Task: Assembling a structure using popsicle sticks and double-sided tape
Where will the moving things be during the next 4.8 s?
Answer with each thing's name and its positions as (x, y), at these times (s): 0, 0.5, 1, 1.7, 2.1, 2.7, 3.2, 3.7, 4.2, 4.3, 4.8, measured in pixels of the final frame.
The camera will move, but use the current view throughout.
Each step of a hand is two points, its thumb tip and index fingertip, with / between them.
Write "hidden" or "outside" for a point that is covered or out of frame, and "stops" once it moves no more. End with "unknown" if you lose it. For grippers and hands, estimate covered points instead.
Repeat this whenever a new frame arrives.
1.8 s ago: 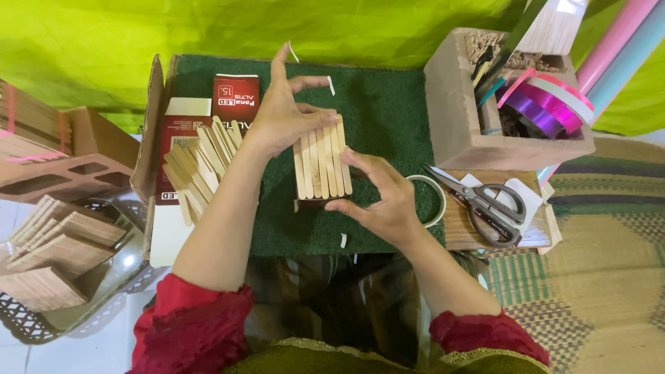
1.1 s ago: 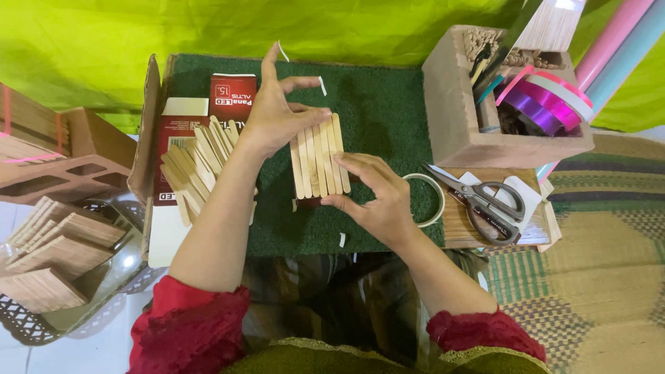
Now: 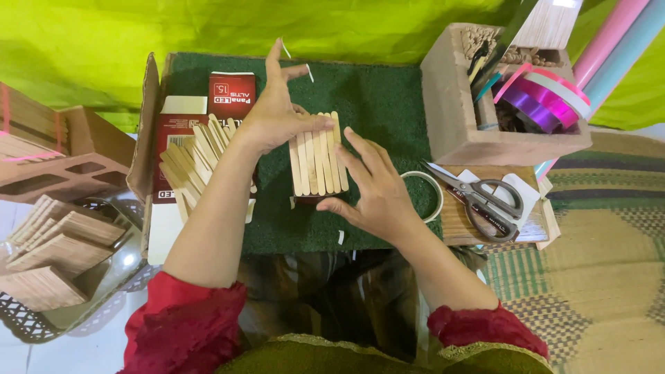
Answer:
wooden popsicle stick: hidden hidden (211, 248) (206, 236) (202, 230) (325, 252) (416, 266) (412, 272) (412, 273) (414, 275) (426, 286)
short white tape strip: (310, 73) (280, 70) (365, 205) (157, 273) (164, 273) (319, 251) (401, 244) (401, 251) (407, 258) (408, 260) (416, 271)
short white tape strip: (286, 49) (262, 33) (339, 158) (106, 279) (105, 266) (269, 215) (361, 205) (359, 211) (359, 216) (360, 218) (365, 225)
left hand: (331, 119)/(277, 41) (288, 87)/(254, 26) (346, 225)/(333, 149) (186, 285)/(85, 281) (173, 289)/(91, 265) (311, 274)/(254, 206) (396, 259)/(350, 199) (392, 261)/(349, 204) (396, 258)/(354, 212) (397, 259)/(354, 217) (401, 267)/(360, 223)
right hand: (317, 207)/(338, 149) (371, 152)/(375, 126) (378, 180)/(374, 154) (208, 232)/(221, 206) (213, 226)/(218, 206) (340, 258)/(329, 237) (417, 258)/(414, 240) (409, 256)/(410, 258) (413, 259)/(413, 263) (411, 261)/(413, 263) (421, 272)/(422, 276)

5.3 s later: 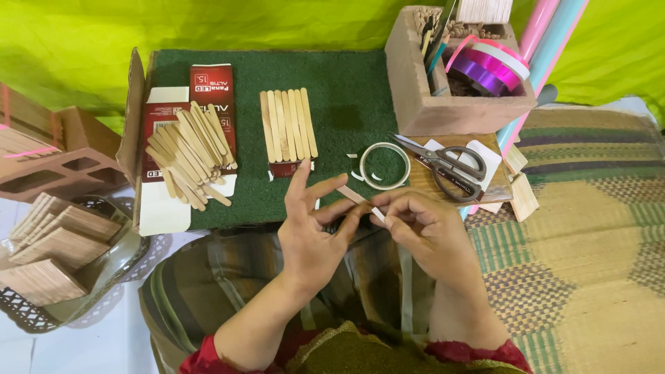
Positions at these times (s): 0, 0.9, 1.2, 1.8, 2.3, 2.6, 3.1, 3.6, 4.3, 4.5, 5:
wooden popsicle stick: (372, 210) (364, 211) (365, 212) (366, 214) (368, 215) (369, 215) (369, 214) (369, 215) (354, 200) (352, 202) (359, 209)
short white tape strip: (378, 215) (366, 213) (366, 213) (366, 214) (368, 215) (369, 215) (368, 213) (368, 214) (355, 200) (356, 204) (361, 211)
short white tape strip: (312, 165) (295, 149) (308, 151) (314, 154) (317, 154) (318, 153) (320, 157) (318, 163) (296, 155) (301, 155) (312, 159)
left hand: (354, 210)/(301, 163) (349, 197)/(282, 147) (355, 200)/(299, 148) (359, 209)/(308, 151) (363, 213)/(309, 149) (364, 210)/(311, 148) (363, 208)/(313, 150) (361, 209)/(310, 156) (344, 196)/(291, 150) (344, 199)/(295, 150) (356, 208)/(309, 153)
right hand: (385, 219)/(390, 225) (368, 215)/(371, 221) (370, 215)/(372, 221) (368, 218)/(371, 223) (370, 219)/(372, 223) (370, 219)/(371, 222) (371, 217)/(371, 220) (372, 218)/(373, 219) (386, 218)/(388, 220) (387, 212)/(393, 206) (369, 210)/(371, 203)

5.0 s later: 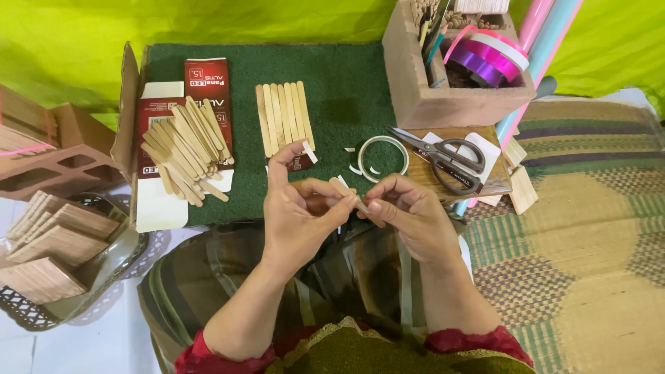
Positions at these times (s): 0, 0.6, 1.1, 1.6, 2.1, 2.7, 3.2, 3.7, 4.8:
wooden popsicle stick: (357, 203) (359, 203) (356, 210) (360, 217) (358, 219) (348, 218) stops
short white tape strip: (359, 205) (359, 208) (358, 211) (357, 216) (353, 218) (349, 218) (351, 218) (353, 219) (345, 217)
short white tape strip: (310, 153) (314, 156) (297, 167) (308, 186) (302, 193) (285, 190) (290, 193) (295, 195) (285, 200)
left hand: (355, 201)/(306, 146) (365, 208)/(311, 151) (349, 211)/(289, 163) (352, 220)/(300, 176) (347, 221)/(297, 185) (342, 216)/(280, 183) (347, 221)/(284, 186) (350, 220)/(290, 185) (329, 215)/(283, 192)
right hand: (367, 203)/(370, 196) (362, 208)/(381, 183) (365, 218)/(377, 188) (365, 219)/(378, 183) (361, 223)/(377, 188) (356, 226)/(369, 187) (354, 224)/(374, 177) stops

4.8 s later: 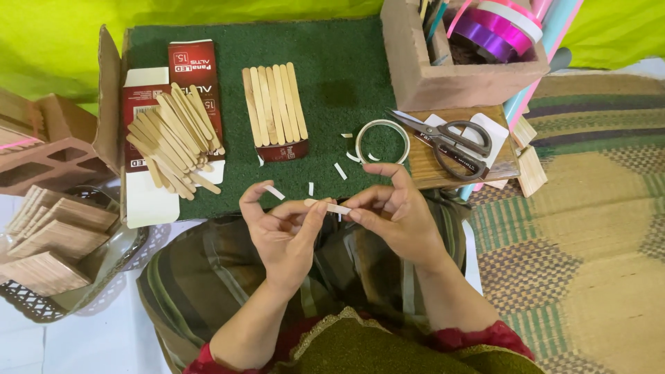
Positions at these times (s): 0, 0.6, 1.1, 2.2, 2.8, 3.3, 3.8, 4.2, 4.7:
wooden popsicle stick: (341, 210) (346, 196) (348, 197) (353, 199) stops
short white tape strip: (274, 192) (277, 184) (287, 212) (288, 219) (289, 226) stops
left hand: (321, 207)/(272, 184) (326, 206)/(271, 179) (335, 220)/(277, 205) (340, 227)/(284, 215) (338, 233)/(279, 222) stops
right hand: (351, 216)/(364, 166) (364, 198)/(378, 198) (352, 206)/(357, 198) (354, 207)/(365, 199) (351, 209)/(378, 210) (350, 213)/(379, 209) (354, 209)/(380, 206) stops

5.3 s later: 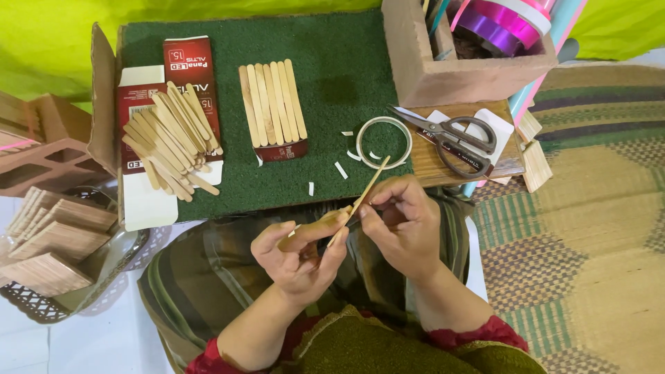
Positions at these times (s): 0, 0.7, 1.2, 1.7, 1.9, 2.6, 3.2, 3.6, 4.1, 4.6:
short white tape strip: (293, 232) (301, 259) (301, 251) (297, 248) (294, 246) (307, 270) (303, 257) (284, 243) (302, 265) (312, 271)
left hand: (334, 234)/(276, 228) (351, 245)/(295, 247) (349, 245)/(300, 245) (346, 240)/(295, 241) (343, 237)/(294, 239) (344, 248)/(307, 264) (347, 244)/(306, 251) (334, 236)/(286, 243) (343, 244)/(303, 258) (346, 247)/(315, 262)
right hand: (358, 207)/(376, 206) (354, 219)/(380, 216) (363, 215)/(370, 204) (357, 216)/(368, 204) (361, 210)/(370, 200) (354, 225)/(379, 214) (357, 218)/(376, 217) (360, 216)/(383, 207) (351, 218)/(376, 206) (357, 217)/(376, 207)

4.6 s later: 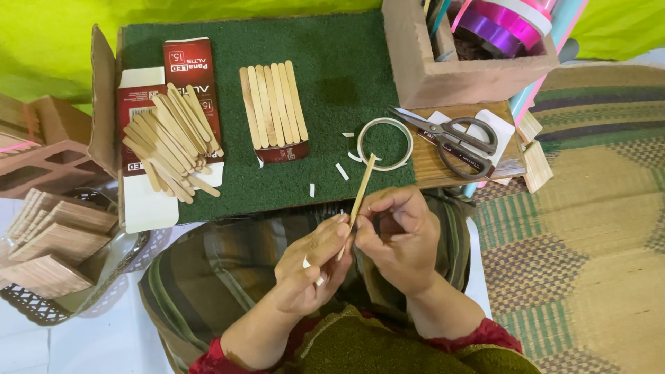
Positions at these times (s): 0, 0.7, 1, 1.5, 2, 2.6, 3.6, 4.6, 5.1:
wooden popsicle stick: (355, 207) (351, 204) (352, 203) (351, 206) (342, 199) (332, 173) (346, 126) (341, 124) (323, 85)
short white tape strip: hidden hidden hidden (355, 210) (360, 196) hidden hidden hidden hidden
short white tape strip: (314, 273) (305, 267) (320, 278) (296, 258) (270, 211) (255, 156) (271, 90) (277, 73) (266, 15)
left hand: (348, 249)/(317, 265) (343, 245)/(305, 262) (333, 269)/(332, 269) (341, 243)/(297, 253) (315, 219)/(268, 213) (294, 175)/(253, 152) (315, 118)/(275, 93) (323, 111)/(281, 75) (312, 59)/(269, 19)
right hand: (359, 219)/(378, 209) (350, 221)/(375, 208) (353, 221)/(376, 213) (362, 213)/(375, 205) (375, 198)/(389, 191) (399, 162)/(414, 150) (409, 135)/(430, 114) (372, 145)/(383, 139) (347, 127)/(353, 125)

